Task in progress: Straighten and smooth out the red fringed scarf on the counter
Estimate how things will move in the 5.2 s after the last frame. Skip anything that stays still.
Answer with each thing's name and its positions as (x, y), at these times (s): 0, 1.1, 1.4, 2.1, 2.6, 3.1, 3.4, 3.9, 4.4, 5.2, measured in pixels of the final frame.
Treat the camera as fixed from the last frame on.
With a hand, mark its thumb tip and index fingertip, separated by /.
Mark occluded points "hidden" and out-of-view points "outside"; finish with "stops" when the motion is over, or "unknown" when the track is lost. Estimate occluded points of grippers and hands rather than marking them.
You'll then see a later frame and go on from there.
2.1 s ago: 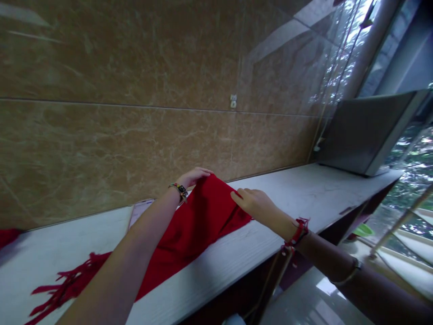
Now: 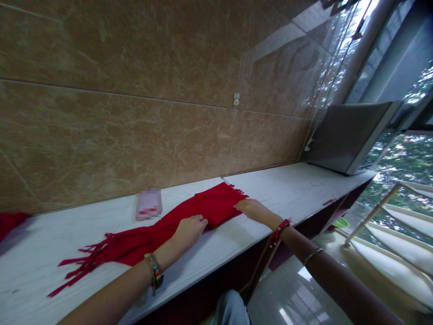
red fringed scarf: (173, 221) (174, 220) (174, 220) (185, 221) (182, 225) (185, 227) (181, 227) (184, 224) (186, 224) (191, 221)
left hand: (201, 226)/(205, 227) (196, 224)/(204, 221) (195, 226)/(200, 225) (168, 235)/(173, 225) (136, 230)/(137, 229) (132, 226)/(139, 220) (127, 218)/(131, 225) (125, 247)/(124, 248) (120, 230)/(121, 230) (112, 229)/(125, 213)
right hand: (240, 209)/(233, 209) (236, 209)/(230, 209) (236, 209)/(236, 212) (233, 209)/(226, 209) (226, 218)/(221, 217) (175, 207)/(173, 200) (178, 211)/(178, 211) (180, 203)/(175, 204) (185, 198)/(182, 201) (170, 214)/(160, 210)

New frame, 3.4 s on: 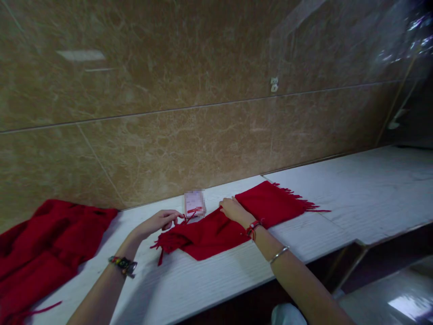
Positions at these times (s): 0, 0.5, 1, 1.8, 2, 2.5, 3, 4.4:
red fringed scarf: (227, 226) (230, 223) (231, 223) (236, 220) (238, 218) stops
left hand: (180, 214)/(183, 220) (182, 239)/(181, 240) (176, 224)/(176, 224) (170, 223)/(178, 210) (187, 231)/(192, 221) (177, 229)/(183, 230) (190, 263)/(189, 249) (178, 267)/(181, 248)
right hand: (221, 209)/(221, 209) (222, 202)/(218, 202) (227, 196)/(224, 199) (214, 212)/(206, 208) (208, 231)/(202, 220) (206, 230)/(198, 216) (207, 259)/(199, 245) (205, 252)/(197, 250)

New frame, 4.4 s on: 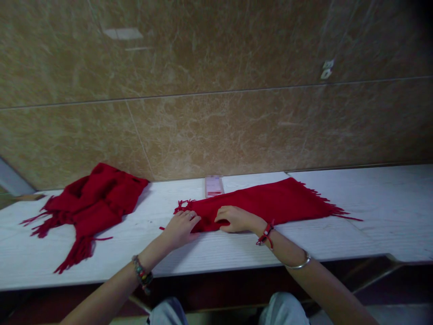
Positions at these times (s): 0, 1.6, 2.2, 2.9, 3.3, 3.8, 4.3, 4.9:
left hand: (198, 234)/(201, 220) (188, 212)/(191, 213) (192, 200)/(194, 201) (187, 218)/(191, 216) (170, 215)/(179, 215) (190, 226)/(196, 223) (176, 209)/(180, 209) (181, 210)/(189, 208)
right hand: (221, 228)/(215, 225) (219, 233)/(211, 233) (216, 234)/(207, 236) (212, 237)/(204, 230) (208, 234)/(203, 218) (200, 223)/(196, 211) stops

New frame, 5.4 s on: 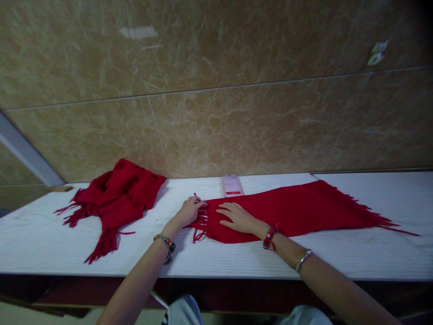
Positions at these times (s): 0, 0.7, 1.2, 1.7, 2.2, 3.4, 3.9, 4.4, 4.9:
left hand: (196, 208)/(206, 205) (193, 205)/(194, 205) (192, 200)/(191, 201) (204, 222)/(209, 222) (200, 233)/(210, 229) (211, 240)/(208, 237) (201, 234)/(200, 238) (211, 238)/(216, 233) (174, 233)/(177, 234)
right hand: (221, 222)/(216, 212) (221, 222)/(216, 211) (221, 222)/(216, 211) (221, 222)/(216, 211) (221, 228)/(214, 215) (216, 237)/(219, 239) (247, 237)/(233, 230) (251, 243)/(237, 234) (251, 243)/(238, 233)

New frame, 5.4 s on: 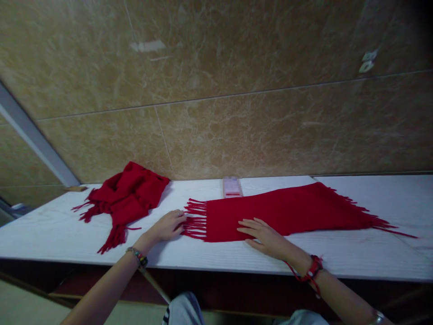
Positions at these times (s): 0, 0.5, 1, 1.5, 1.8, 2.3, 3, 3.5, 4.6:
red fringed scarf: (275, 209) (274, 211) (273, 210) (272, 211) (270, 212) (266, 214) stops
left hand: (181, 226)/(185, 226) (197, 233)/(204, 232) (196, 223)/(204, 217) (189, 214)/(191, 206) (194, 207)/(195, 198) (213, 219)/(218, 210) (219, 229)/(229, 225) unknown
right hand: (246, 241)/(236, 230) (246, 239)/(238, 231) (246, 239)/(237, 230) (247, 237)/(238, 227) (248, 233)/(242, 219) (272, 212)/(263, 208) (288, 230)/(283, 228) (292, 232)/(286, 230) (240, 233)/(241, 236)

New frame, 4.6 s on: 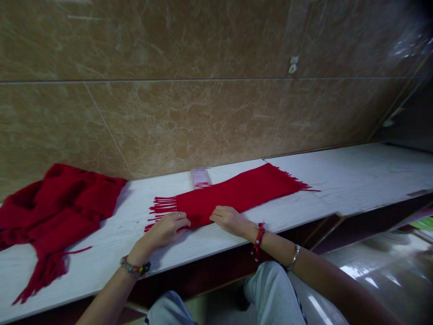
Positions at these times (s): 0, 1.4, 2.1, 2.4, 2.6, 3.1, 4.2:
left hand: (187, 227)/(189, 228) (180, 229)/(191, 230) (200, 215)/(204, 205) (190, 213)/(183, 202) (184, 208)/(173, 200) (192, 204)/(180, 197) (191, 203)/(180, 196)
right hand: (213, 220)/(214, 223) (211, 229)/(205, 232) (212, 220)/(210, 206) (212, 219)/(211, 204) (212, 219)/(211, 204) (212, 219)/(211, 204) (204, 211)/(201, 199)

